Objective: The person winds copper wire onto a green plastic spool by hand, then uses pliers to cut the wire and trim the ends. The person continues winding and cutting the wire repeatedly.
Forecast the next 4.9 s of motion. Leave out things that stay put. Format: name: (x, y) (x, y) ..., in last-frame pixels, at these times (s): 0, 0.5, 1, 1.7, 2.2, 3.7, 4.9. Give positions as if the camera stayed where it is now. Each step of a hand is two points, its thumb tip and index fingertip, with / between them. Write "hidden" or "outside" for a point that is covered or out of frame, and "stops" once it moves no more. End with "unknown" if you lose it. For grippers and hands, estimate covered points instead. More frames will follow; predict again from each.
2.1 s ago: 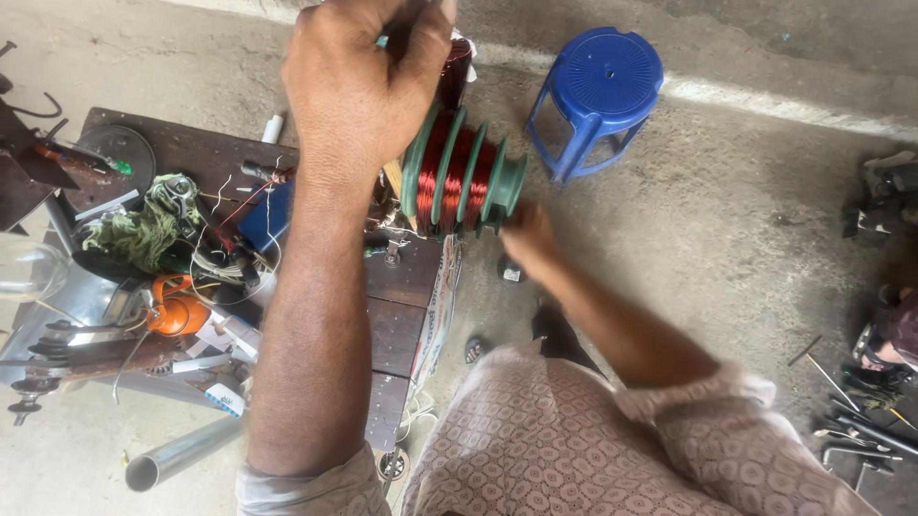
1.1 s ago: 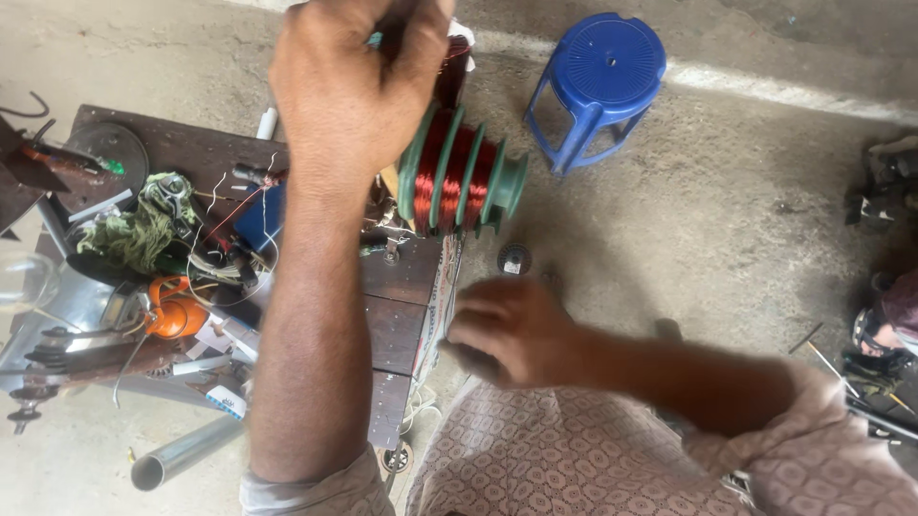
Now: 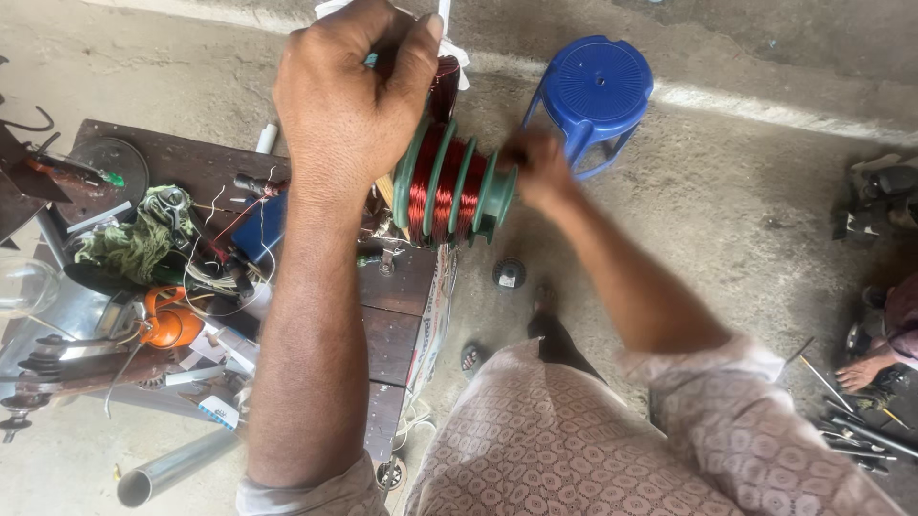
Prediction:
long copper wire strand: (502, 158) (474, 196) (446, 316) (453, 298) (512, 214) (494, 239) (489, 157)
left hand: (423, 26)/(413, 43) (427, 26)/(417, 45) (425, 23)/(422, 30) (439, 24)/(433, 27) (434, 21)/(421, 38) (431, 28)/(424, 44) (438, 41)/(428, 60)
right hand: (505, 149)/(497, 160) (490, 194)/(505, 187) (448, 318)/(455, 322) (451, 306)/(458, 313) (498, 196)/(494, 193) (483, 225)/(486, 230) (490, 145)/(511, 138)

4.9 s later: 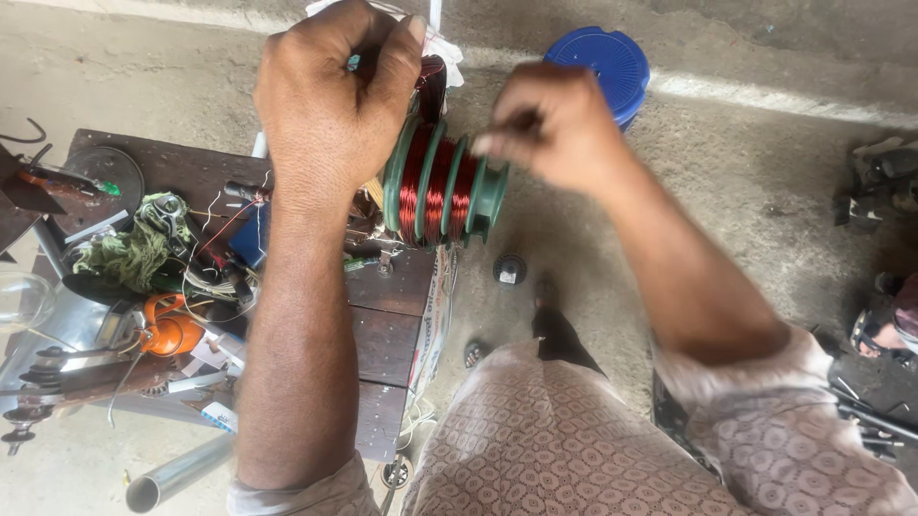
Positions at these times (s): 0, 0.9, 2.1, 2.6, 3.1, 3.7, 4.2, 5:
long copper wire strand: (473, 148) (498, 217) (494, 215) (461, 199) (461, 188) hidden hidden hidden
left hand: (406, 29)/(398, 50) (421, 21)/(350, 17) (511, 193)/(485, 208) (485, 154)/(468, 165) (488, 181)/(476, 185) (480, 169)/(465, 179) (474, 188)/(464, 195) (463, 175)/(454, 191)
right hand: (474, 135)/(496, 128) (498, 203)/(511, 207) (497, 212)/(502, 216) (466, 193)/(473, 189) (457, 171)/(460, 176) (355, 232)/(353, 236) (328, 296)/(322, 298) (334, 272)/(330, 278)

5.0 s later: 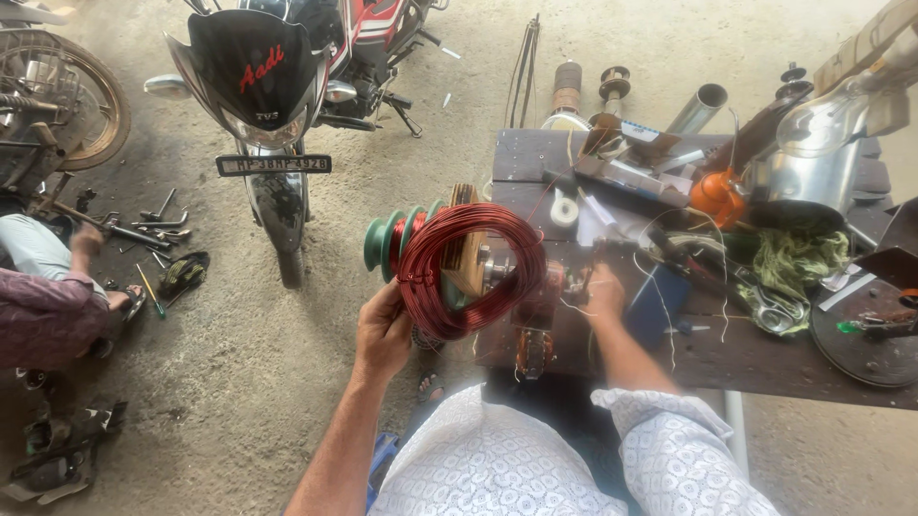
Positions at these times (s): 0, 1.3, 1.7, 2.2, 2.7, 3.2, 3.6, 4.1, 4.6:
short copper wire piece: (578, 305) (325, 417) (325, 348) (354, 331) (352, 341) (342, 349) (339, 314) (358, 302) (357, 295)
left hand: (416, 300)/(423, 273) (374, 301)/(379, 280) (333, 301)/(371, 324) (352, 319)/(378, 311) (355, 323)/(366, 324) (360, 309)/(376, 304) (348, 261)/(375, 236) (354, 249)/(385, 266) (362, 263)/(380, 246)
right hand: (582, 276)/(587, 273) (337, 438)/(318, 435) (301, 385)/(290, 377) (348, 352)/(346, 346) (339, 353)/(352, 361) (317, 382)/(322, 388) (305, 339)/(319, 339) (346, 327)/(362, 321) (334, 309)/(345, 305)

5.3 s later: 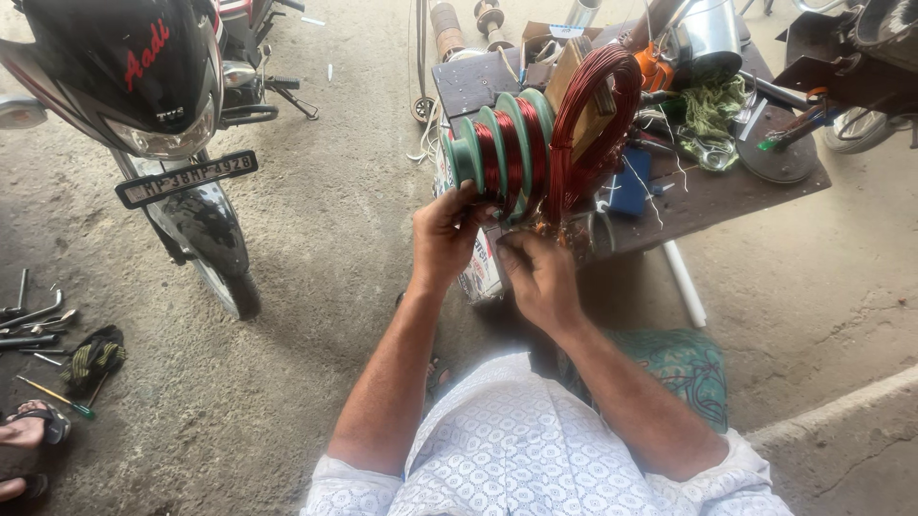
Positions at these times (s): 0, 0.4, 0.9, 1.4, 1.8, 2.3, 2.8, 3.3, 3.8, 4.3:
short copper wire piece: (495, 232) (505, 236) (517, 250) (515, 245) (510, 238) (505, 228) (511, 218) (514, 217) (510, 192) (506, 196)
left hand: (489, 205)/(487, 191) (501, 210)/(483, 173) (520, 207)/(514, 199) (510, 224)/(516, 214) (495, 219)/(508, 204) (501, 211)/(496, 209) (493, 205)/(498, 196) (503, 198)/(512, 191) (514, 175)/(516, 168) (511, 172)/(513, 164)
right hand: (501, 248)/(497, 244) (510, 253)/(504, 246) (525, 265)/(518, 256) (527, 265)/(521, 257) (521, 252)/(516, 248) (510, 243)/(504, 241) (523, 236)/(517, 238) (529, 228)/(520, 232) (522, 212)/(515, 213) (509, 219)/(506, 209)

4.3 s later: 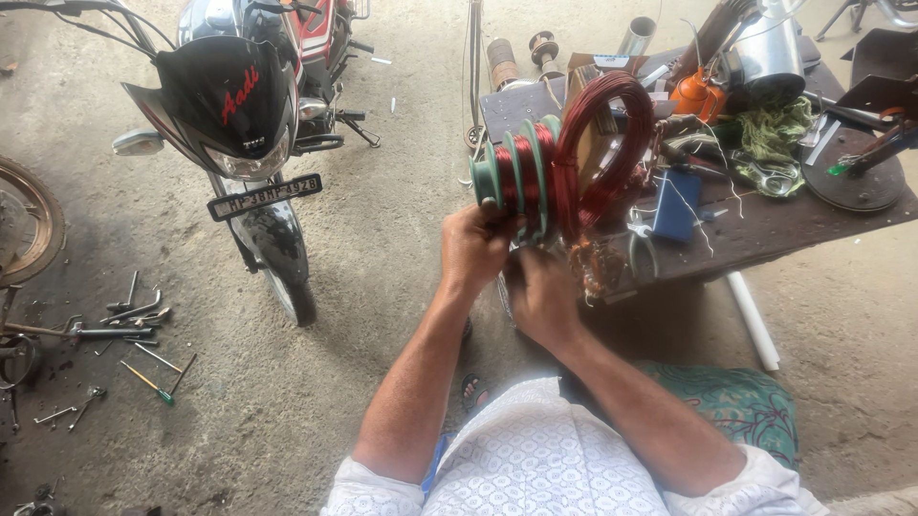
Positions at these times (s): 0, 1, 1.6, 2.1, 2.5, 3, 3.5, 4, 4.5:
dark metal pliers: (641, 249) (641, 249) (667, 281) (682, 322) (521, 292) (518, 254) (537, 264) (583, 297) (679, 290)
short copper wire piece: (511, 244) (535, 254) (521, 238) (503, 233) (475, 230) (485, 234) (502, 238) (510, 270) (502, 327)
left hand: (517, 221)/(519, 213) (534, 226)/(532, 223) (519, 239)/(527, 241) (494, 238)/(508, 236) (468, 235)/(472, 229) (478, 240)/(480, 237) (497, 243)/(499, 245) (509, 272)/(509, 272) (502, 332)/(499, 328)
right hand: (512, 267)/(510, 257) (646, 290)/(669, 279) (655, 282)/(659, 302) (687, 365)/(680, 365) (530, 329)/(525, 309) (518, 288)/(522, 274) (539, 293)/(538, 286) (595, 332)/(586, 310) (671, 309)/(674, 320)

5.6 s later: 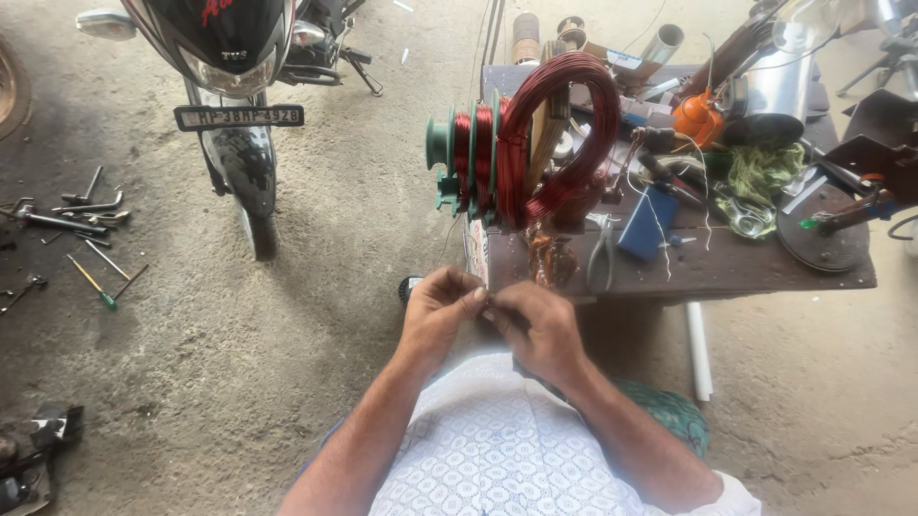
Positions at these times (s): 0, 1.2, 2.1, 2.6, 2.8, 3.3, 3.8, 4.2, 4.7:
short copper wire piece: (485, 297) (431, 210) (421, 194) (434, 202) (433, 197) (434, 193) (435, 191) (435, 195) (443, 206)
left hand: (481, 295)/(478, 290) (431, 208)/(443, 193) (432, 196)/(438, 185) (425, 194)/(428, 180) (424, 194)/(429, 180) (417, 187)/(426, 175) (414, 184)/(424, 174) (411, 188)/(425, 172) (445, 209)/(453, 191)
right hand: (485, 307)/(487, 299) (431, 223)/(436, 220) (417, 207)/(421, 200) (439, 214)/(439, 209) (440, 210)/(444, 208) (448, 203)/(448, 201) (455, 198)/(454, 194) (458, 201)/(457, 196) (440, 215)/(436, 214)

